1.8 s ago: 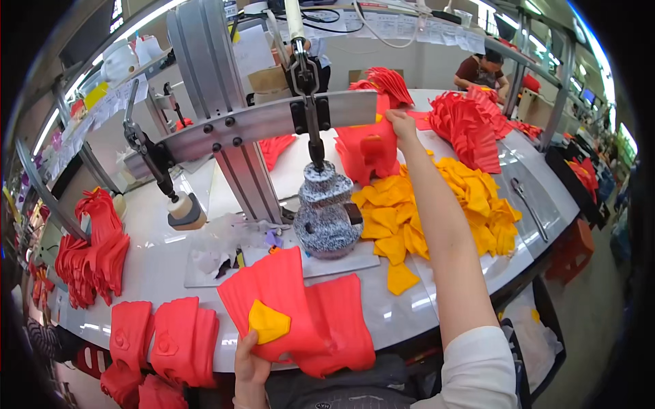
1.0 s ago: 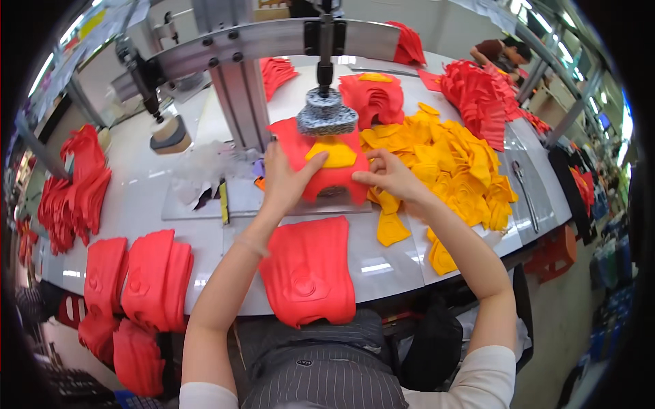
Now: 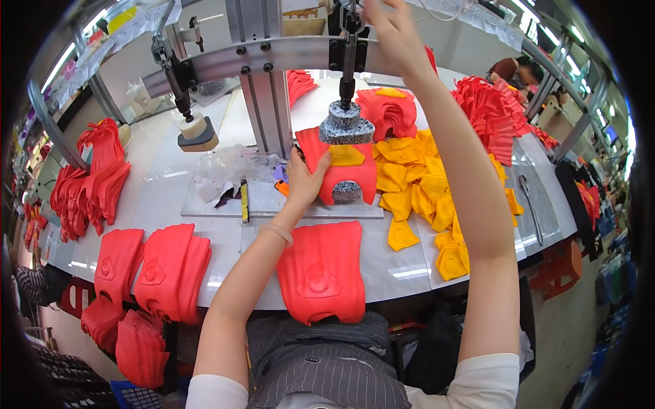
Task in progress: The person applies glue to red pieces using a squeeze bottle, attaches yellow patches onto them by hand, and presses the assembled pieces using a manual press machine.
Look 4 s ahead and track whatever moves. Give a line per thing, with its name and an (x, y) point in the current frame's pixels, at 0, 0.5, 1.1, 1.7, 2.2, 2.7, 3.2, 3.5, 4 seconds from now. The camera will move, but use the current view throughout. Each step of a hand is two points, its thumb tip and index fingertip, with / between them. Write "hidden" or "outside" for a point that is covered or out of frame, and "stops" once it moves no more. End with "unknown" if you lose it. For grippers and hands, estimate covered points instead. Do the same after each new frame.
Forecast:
press lever with white handle: (362, 8) (364, 91) (348, 93) stops
left hand: (325, 156)/(303, 149) (304, 130)/(321, 135) (258, 251)/(256, 239) (267, 254)/(267, 248) (268, 255)/(268, 249) (272, 257)/(273, 251) (268, 256)/(268, 250) (266, 256)/(267, 251) (317, 318)/(303, 283)
right hand: (365, 13)/(375, 9) (334, 113)/(337, 86) (418, 129)/(422, 100) (487, 156)/(501, 136) (483, 153)/(497, 139) (493, 157)/(503, 139) (495, 157)/(502, 137) (500, 162)/(504, 140) (501, 164)/(504, 140)

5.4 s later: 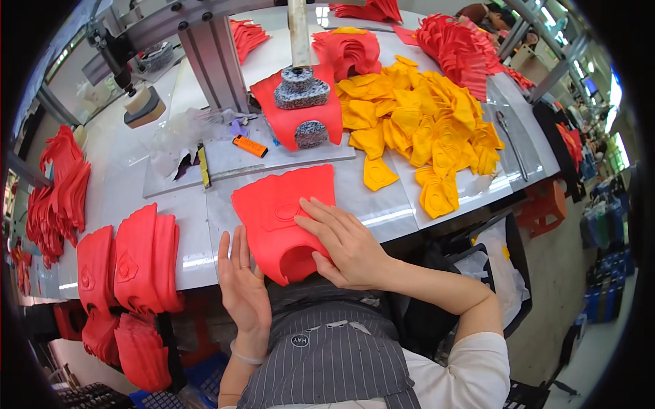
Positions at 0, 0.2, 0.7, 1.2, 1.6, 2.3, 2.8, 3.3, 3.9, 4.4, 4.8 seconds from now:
glue squeeze bottle: hidden hidden hidden (488, 179) (485, 97) (484, 86) (400, 192) (340, 226) (345, 218) (348, 211) (333, 208)
left hand: (237, 260)/(229, 233) (252, 262)/(258, 240) (270, 251)/(274, 235) (268, 248)/(275, 234) (265, 247)/(270, 234) (272, 248)/(276, 235) (288, 252)/(285, 237) (297, 263)/(289, 244) stops
right hand: (317, 255)/(304, 219) (317, 259)/(307, 221) (518, 158)/(521, 162) (479, 180)/(485, 175) (480, 96)/(485, 89) (477, 80)/(480, 82) (412, 183)/(398, 186) (331, 233)/(339, 216) unknown

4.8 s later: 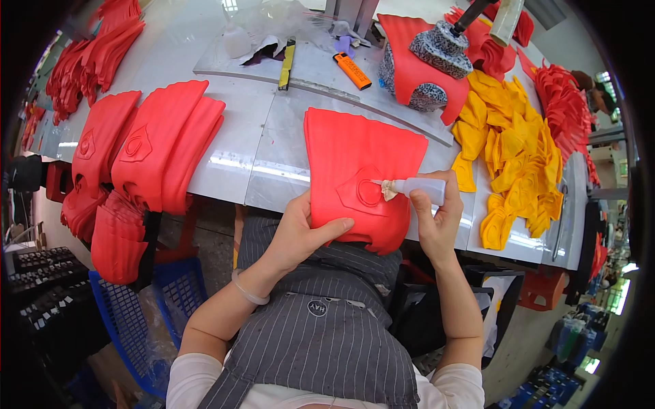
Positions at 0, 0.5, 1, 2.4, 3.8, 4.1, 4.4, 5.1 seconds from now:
red cape piece: (361, 177) (361, 177) (359, 176) (362, 176) (375, 192) (379, 188) (383, 189) (385, 190)
yellow patch: (464, 174) (464, 174) (464, 174) (457, 181) (373, 237) (372, 225) (381, 227) (390, 235)
glue squeeze bottle: (419, 188) (419, 196) (537, 231) hidden hidden (524, 239) stops
right hand: (413, 189)/(421, 184) (413, 197)/(425, 192) (534, 231)/(538, 227) (465, 182)/(472, 165) (408, 243)/(426, 216) (400, 251)/(427, 216) (398, 244)/(420, 198) (397, 246)/(425, 200)

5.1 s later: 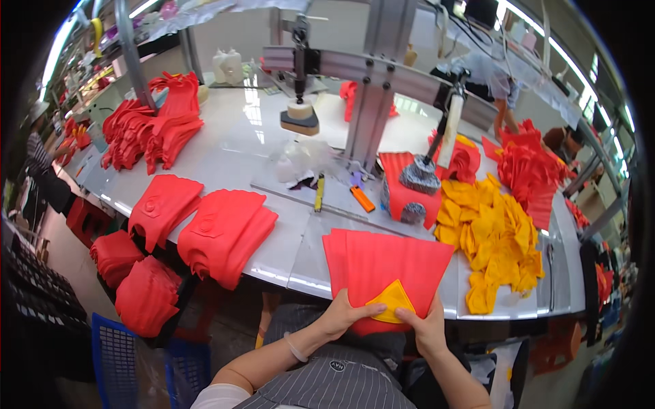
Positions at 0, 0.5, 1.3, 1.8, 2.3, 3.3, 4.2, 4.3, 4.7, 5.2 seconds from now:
red cape piece with yellow patch: (411, 190) (411, 190) (411, 190) (409, 187) (411, 184) (460, 150) stops
red cape piece: (386, 276) (383, 266) (355, 263) (340, 259) (341, 258) (344, 231) (410, 184) (409, 184) (410, 190) (414, 190)
yellow patch: (391, 304) (386, 288) (356, 280) (342, 272) (343, 276) (347, 245) (418, 180) stops
press lever with white handle: (449, 130) (449, 130) (474, 19) (468, 28) (468, 28) (468, 28) (468, 28) (468, 28) (468, 28) (485, 61)
left hand: (382, 307)/(384, 289) (373, 292)/(376, 273) (339, 282)/(343, 261) (327, 277)/(328, 253) (330, 280)/(332, 259) (336, 244)/(335, 224) (415, 182)/(404, 162) (414, 183)/(404, 162) (413, 194)/(394, 160) (392, 140)/(387, 141)
right hand: (397, 311)/(415, 281) (391, 295)/(411, 258) (468, 28)/(475, 21) (429, 195)/(436, 198) (423, 187)/(441, 179) (477, 151)/(485, 149) (425, 202)/(439, 189) (424, 202)/(438, 189) (502, 140)/(501, 139) (469, 55)/(496, 38)

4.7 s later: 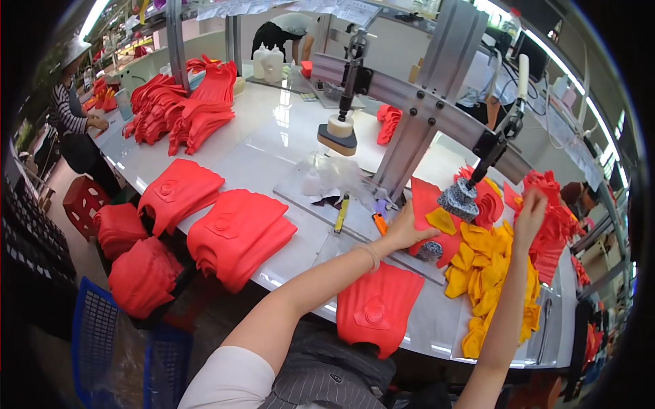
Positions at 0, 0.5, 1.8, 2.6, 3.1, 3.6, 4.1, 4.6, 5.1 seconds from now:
glue squeeze bottle: hidden hidden (506, 346) (454, 326) (415, 321) (416, 324) (418, 309) (434, 322) (516, 354)
press lever with white handle: (523, 77) (537, 117) (486, 198) stops
left hand: (437, 229)/(425, 192) (429, 173)/(422, 171) (357, 329)/(371, 296) (358, 319)/(358, 297) unknown
right hand: (530, 191)/(530, 190) (523, 107)/(549, 95) (525, 374)/(534, 374) (456, 324)/(455, 321) (406, 322)/(415, 319) (409, 323)/(418, 320) (412, 308)/(420, 309) (432, 319)/(436, 320) (513, 350)/(524, 348)

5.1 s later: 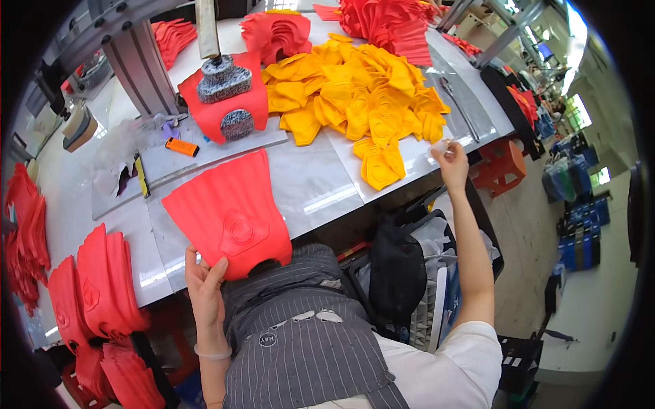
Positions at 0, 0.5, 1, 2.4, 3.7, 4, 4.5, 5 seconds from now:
red cape piece: (227, 99) (227, 99) (227, 99) (227, 99) (227, 99) (227, 99) (228, 91) (323, 19)
red cape piece: (230, 215) (239, 220) (231, 220) (231, 216) (198, 215) (183, 215) (190, 216) (188, 202)
yellow patch: hidden hidden hidden hidden (229, 89) (229, 89) (226, 89) (322, 9)
yellow patch: (382, 170) (381, 168) (332, 178) (257, 252) (206, 240) (189, 236) (196, 236) (196, 221)
left hand: (224, 262)/(209, 236) (215, 269)/(215, 230) (227, 263)/(219, 228) (244, 272)/(237, 245) (194, 258)/(188, 229) (176, 256)/(170, 230) (181, 254)/(177, 228) (177, 241)/(172, 214)
right hand: (433, 147)/(444, 139) (399, 173)/(402, 156) (363, 167)/(356, 152) (276, 247)/(269, 206) unknown

